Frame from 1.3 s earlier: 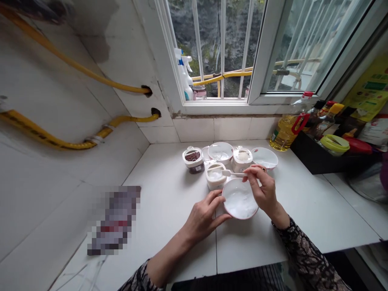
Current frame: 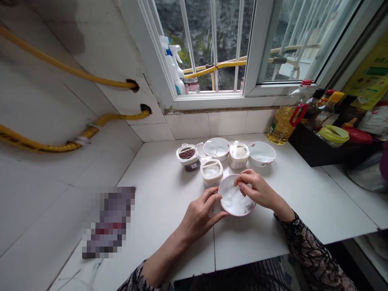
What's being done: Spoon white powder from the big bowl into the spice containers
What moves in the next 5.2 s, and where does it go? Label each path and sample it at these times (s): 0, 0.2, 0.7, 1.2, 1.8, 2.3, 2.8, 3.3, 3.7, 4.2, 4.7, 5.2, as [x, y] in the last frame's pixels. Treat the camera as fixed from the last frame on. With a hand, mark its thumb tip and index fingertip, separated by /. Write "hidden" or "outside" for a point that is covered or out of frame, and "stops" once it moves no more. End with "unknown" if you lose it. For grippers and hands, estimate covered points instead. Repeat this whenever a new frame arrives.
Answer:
small white plastic spoon: [233, 190] [234, 192] [235, 187] [235, 179] [224, 166] [230, 188] [228, 194] [233, 186] [232, 193] [233, 188] [233, 180] [224, 168]
right hand: [239, 183]/[234, 190] [239, 182]/[234, 190] [243, 173]/[240, 177] [245, 168]/[242, 171] [237, 170]/[229, 171] [236, 181]/[235, 188] [232, 185]/[232, 194] [238, 178]/[234, 184] [241, 186]/[232, 192] [242, 178]/[238, 186] [244, 169]/[241, 172] [238, 172]/[228, 174]

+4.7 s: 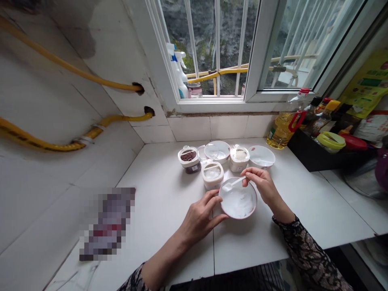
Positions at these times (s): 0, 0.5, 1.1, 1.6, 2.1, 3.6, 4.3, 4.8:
small white plastic spoon: [234, 183] [225, 171] [245, 189] [236, 193] [233, 199] [233, 171] [236, 185] [233, 192]
right hand: [245, 172]/[241, 175] [239, 175]/[229, 176] [247, 180]/[245, 187] [241, 187]/[237, 192] [238, 190]/[234, 198] [247, 169]/[242, 169] [246, 179]/[241, 184] [242, 185]/[237, 192]

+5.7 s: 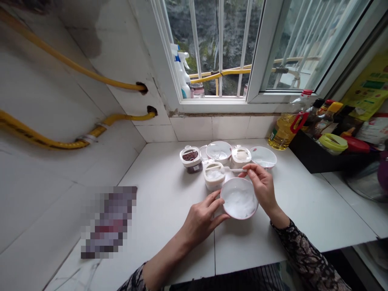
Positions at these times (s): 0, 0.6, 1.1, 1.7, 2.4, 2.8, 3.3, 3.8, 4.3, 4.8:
small white plastic spoon: [233, 171] [238, 183] [240, 191] [235, 196] [238, 191] [235, 190] [233, 194] [237, 186] [227, 170] [239, 183]
right hand: [248, 169]/[244, 169] [250, 176]/[245, 180] [246, 186]/[242, 192] [240, 190]/[236, 196] [247, 181]/[244, 188] [242, 187]/[237, 192] [240, 189]/[235, 195] [248, 177]/[245, 180] [241, 172]/[234, 173] [248, 178]/[243, 184]

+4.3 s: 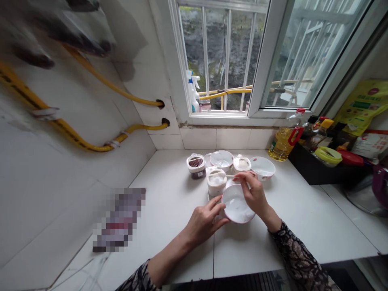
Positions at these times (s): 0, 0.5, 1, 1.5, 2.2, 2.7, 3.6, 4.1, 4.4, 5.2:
small white plastic spoon: [228, 176] [238, 189] [234, 198] [235, 198] [235, 180] [222, 179] [215, 173] [216, 175] [224, 174] [228, 175]
right hand: [240, 178]/[234, 179] [246, 184]/[242, 189] [241, 193]/[236, 198] [244, 189]/[240, 193] [246, 176]/[243, 177] [234, 179]/[225, 182] [227, 173]/[218, 178] [228, 174]/[220, 178] [233, 169]/[229, 171] [235, 171]/[233, 172]

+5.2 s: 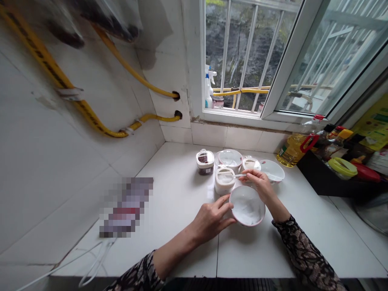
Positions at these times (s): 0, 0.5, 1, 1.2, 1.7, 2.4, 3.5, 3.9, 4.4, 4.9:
small white plastic spoon: [238, 175] [255, 196] [259, 201] [257, 208] [256, 203] [251, 199] [249, 198] [248, 199] [248, 183] [246, 180]
right hand: [246, 173]/[243, 173] [263, 192]/[257, 198] [267, 200]/[260, 205] [267, 208]/[259, 213] [265, 199]/[259, 203] [259, 193]/[254, 198] [260, 190]/[256, 193] [259, 191]/[254, 196] [260, 180]/[256, 180] [261, 178]/[255, 181]

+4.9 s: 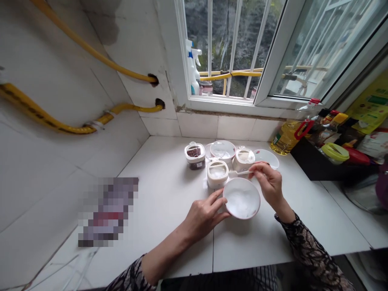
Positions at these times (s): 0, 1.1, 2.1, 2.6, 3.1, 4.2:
small white plastic spoon: [240, 173] [238, 194] [237, 190] [240, 185] [234, 168] [237, 193]
right hand: [255, 170]/[249, 174] [244, 188]/[239, 193] [247, 181]/[242, 184] [252, 177]/[248, 179] [245, 171]/[239, 170] [244, 187]/[239, 192]

